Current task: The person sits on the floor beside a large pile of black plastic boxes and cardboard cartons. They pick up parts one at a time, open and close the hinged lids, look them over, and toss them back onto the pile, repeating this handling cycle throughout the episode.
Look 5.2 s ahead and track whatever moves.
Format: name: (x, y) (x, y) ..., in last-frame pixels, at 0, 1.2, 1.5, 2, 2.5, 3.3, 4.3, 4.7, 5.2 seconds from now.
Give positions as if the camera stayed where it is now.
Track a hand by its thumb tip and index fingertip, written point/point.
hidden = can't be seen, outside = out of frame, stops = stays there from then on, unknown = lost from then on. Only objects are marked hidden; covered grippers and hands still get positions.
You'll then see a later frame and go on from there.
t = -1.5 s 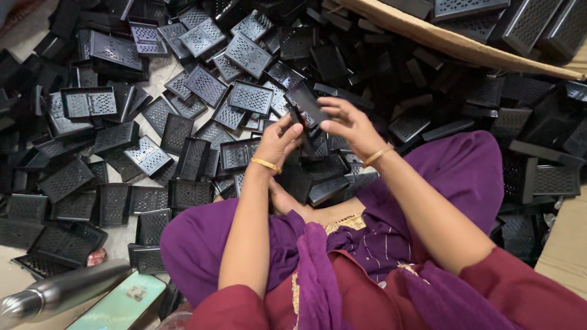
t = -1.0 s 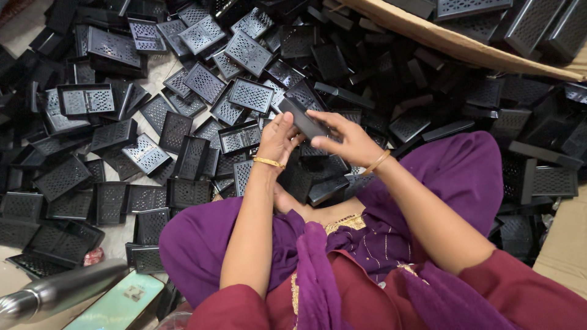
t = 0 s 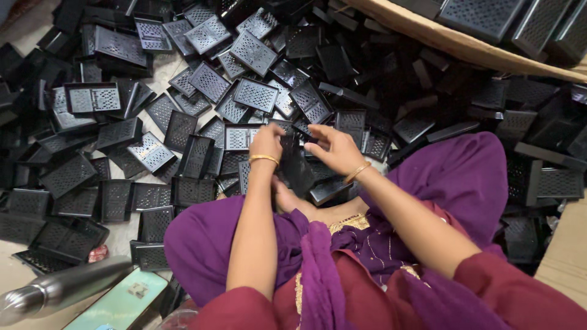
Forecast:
black perforated box half: (284, 138) (271, 114) (292, 114) (290, 116) (312, 85) hidden hidden hidden hidden
black plastic box half: (307, 135) (294, 125) (304, 99) (296, 111) (314, 80) hidden hidden hidden hidden
black perforated box half: hidden hidden hidden hidden hidden (268, 126) (140, 133) (163, 127) (250, 123)
black plastic box half: hidden hidden hidden hidden hidden (310, 136) (321, 105) (335, 98) (284, 84)
left hand: (279, 135)/(282, 131) (258, 106)/(275, 94) (292, 113)/(294, 99) (278, 110)/(288, 104) (272, 109)/(280, 106) (247, 109)/(254, 107) (103, 151)/(130, 128) (118, 138)/(146, 117) (223, 113)/(231, 102)
right hand: (308, 145)/(310, 125) (300, 141)/(308, 111) (305, 122)/(312, 88) (305, 145)/(304, 104) (325, 99)/(327, 92) (332, 146)/(332, 137) (328, 100)/(342, 96) (354, 87)/(349, 92) (298, 107)/(298, 90)

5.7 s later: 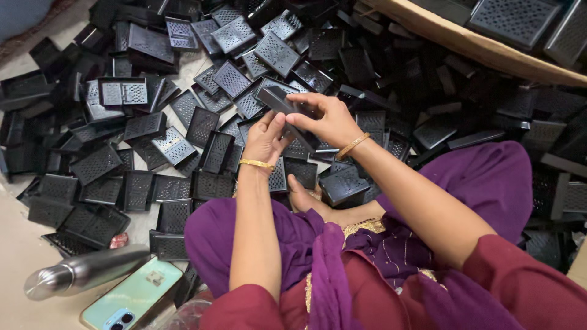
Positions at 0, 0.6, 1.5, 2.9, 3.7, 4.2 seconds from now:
black perforated box half: (296, 140) (296, 140) (296, 139) (311, 120) (319, 118) (432, 12)
black plastic box half: hidden hidden (324, 132) (319, 115) (322, 114) (434, 9)
left hand: (278, 117)/(283, 107) (261, 108)/(272, 97) (293, 133)/(281, 119) (307, 116)/(316, 109) (300, 112)/(313, 113) (290, 122)/(291, 116)
right hand: (292, 121)/(291, 99) (307, 135)/(303, 109) (335, 124)/(339, 116) (325, 133)/(324, 104) (329, 132)/(328, 110) (430, 16)/(417, 19)

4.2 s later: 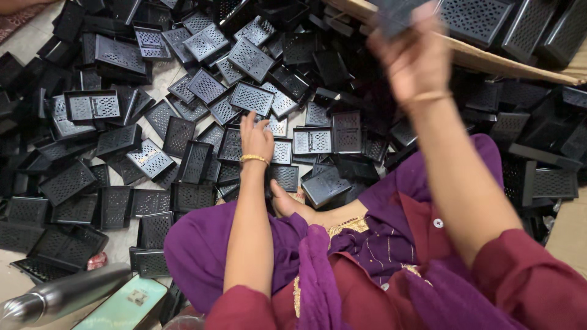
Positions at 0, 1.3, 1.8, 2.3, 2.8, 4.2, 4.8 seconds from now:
black perforated box half: (279, 151) (285, 129) (292, 127) (293, 126) hidden hidden hidden
black plastic box half: (346, 132) (303, 134) (300, 122) (296, 121) hidden hidden hidden
black perforated box half: hidden hidden hidden hidden hidden (293, 135) (279, 122)
left hand: (271, 127)/(272, 120) (278, 126)/(280, 104) (288, 121)/(290, 110) (276, 117)/(286, 114) (263, 123)/(261, 116) (282, 126)/(294, 118) (276, 125)/(280, 111)
right hand: (397, 18)/(386, 21) (304, 152)/(310, 121) (310, 136)/(308, 115) (312, 142)/(311, 122) (391, 60)/(391, 49) (304, 144)/(315, 117) (312, 147)/(314, 113)

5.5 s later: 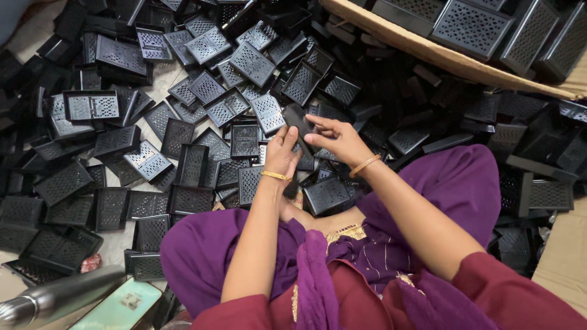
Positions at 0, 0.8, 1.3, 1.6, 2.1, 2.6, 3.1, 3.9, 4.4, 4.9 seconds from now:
black perforated box half: (295, 133) (304, 120) hidden hidden hidden hidden hidden hidden hidden hidden
black plastic box half: (301, 126) (308, 116) hidden hidden hidden hidden hidden hidden hidden hidden
black plastic box half: hidden hidden (299, 142) (341, 140) (345, 135) (325, 131) (311, 131) (306, 129) (301, 126) (302, 117)
black perforated box half: hidden hidden hidden hidden hidden (247, 127) (303, 145) (299, 134) (298, 130) (300, 122)
black perforated box half: (192, 166) (192, 166) (192, 166) (192, 166) (175, 163) hidden hidden hidden hidden hidden
left hand: (293, 128)/(298, 120) (276, 124)/(280, 117) (287, 144)/(282, 128) (280, 140)/(281, 127) (214, 154)/(197, 152) (259, 148)/(253, 141) (301, 128)/(311, 117) (281, 124)/(295, 122) (276, 122)/(295, 124) (277, 122)/(293, 128)
right hand: (309, 139)/(308, 116) (328, 131)/(331, 117) (338, 122)/(334, 116) (344, 130)/(331, 133) (359, 120)/(332, 132) (327, 136)/(328, 115) (308, 144)/(316, 109) (316, 139)/(313, 122) (319, 148)/(318, 127) (325, 132)/(329, 116)

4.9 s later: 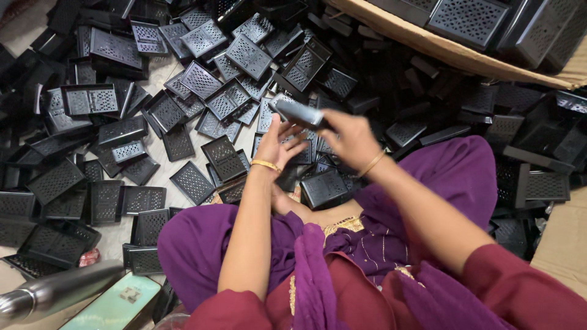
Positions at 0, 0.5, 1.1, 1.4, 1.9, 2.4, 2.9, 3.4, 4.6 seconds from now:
black perforated box half: hidden (287, 140) (301, 138) (306, 137) (297, 128) hidden hidden hidden hidden
black plastic box half: (324, 188) (324, 188) (311, 129) (312, 128) (301, 124) hidden hidden hidden hidden
black perforated box half: hidden hidden hidden hidden hidden (303, 150) (290, 132) (297, 130) (300, 136)
black plastic box half: hidden hidden hidden hidden hidden (340, 145) (333, 142) (327, 107) (308, 130)
left hand: (275, 117)/(291, 122) (295, 153)/(279, 124) (307, 134)/(306, 121) (310, 133)/(309, 119) (286, 118)/(299, 123) (304, 150)/(300, 132) (303, 144)/(278, 117) (302, 129)/(300, 120) (289, 120)/(301, 121)
right hand: (322, 126)/(326, 110) (334, 191)/(313, 155) (319, 142)/(315, 113) (319, 140)/(315, 113) (313, 153)/(314, 121) (439, 13)/(419, 3) (343, 158)/(344, 153) (344, 118)/(339, 103) (320, 143)/(313, 120)

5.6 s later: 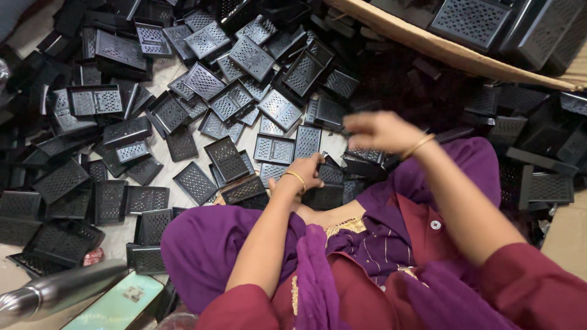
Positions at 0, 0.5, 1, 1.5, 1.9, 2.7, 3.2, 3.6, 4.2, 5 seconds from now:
black perforated box half: (307, 144) (295, 140) (301, 131) (308, 131) (306, 133) (401, 19) hidden hidden hidden hidden
black plastic box half: (365, 163) (343, 131) (317, 131) (314, 123) (312, 128) (404, 15) hidden hidden hidden hidden
black plastic box half: (324, 196) (324, 196) (324, 196) (324, 196) (324, 196) (324, 196) (323, 173) (334, 137) (347, 133) (315, 115)
left hand: (324, 184)/(321, 161) (293, 129)/(293, 129) (288, 123)/(299, 106) (301, 127)/(307, 116) (300, 125)/(305, 116) (312, 140)/(311, 130) (320, 170)/(319, 160) (320, 143)/(318, 139) (319, 138)/(298, 116) (316, 129)/(312, 112)
right hand: (354, 144)/(348, 122) (349, 130)/(352, 111) (320, 145)/(329, 110) (319, 132)/(319, 108) (319, 138)/(315, 114) (410, 29)/(403, 34) (324, 154)/(325, 139) (323, 141)/(337, 116) (342, 134)/(347, 117) (322, 121)/(318, 105)

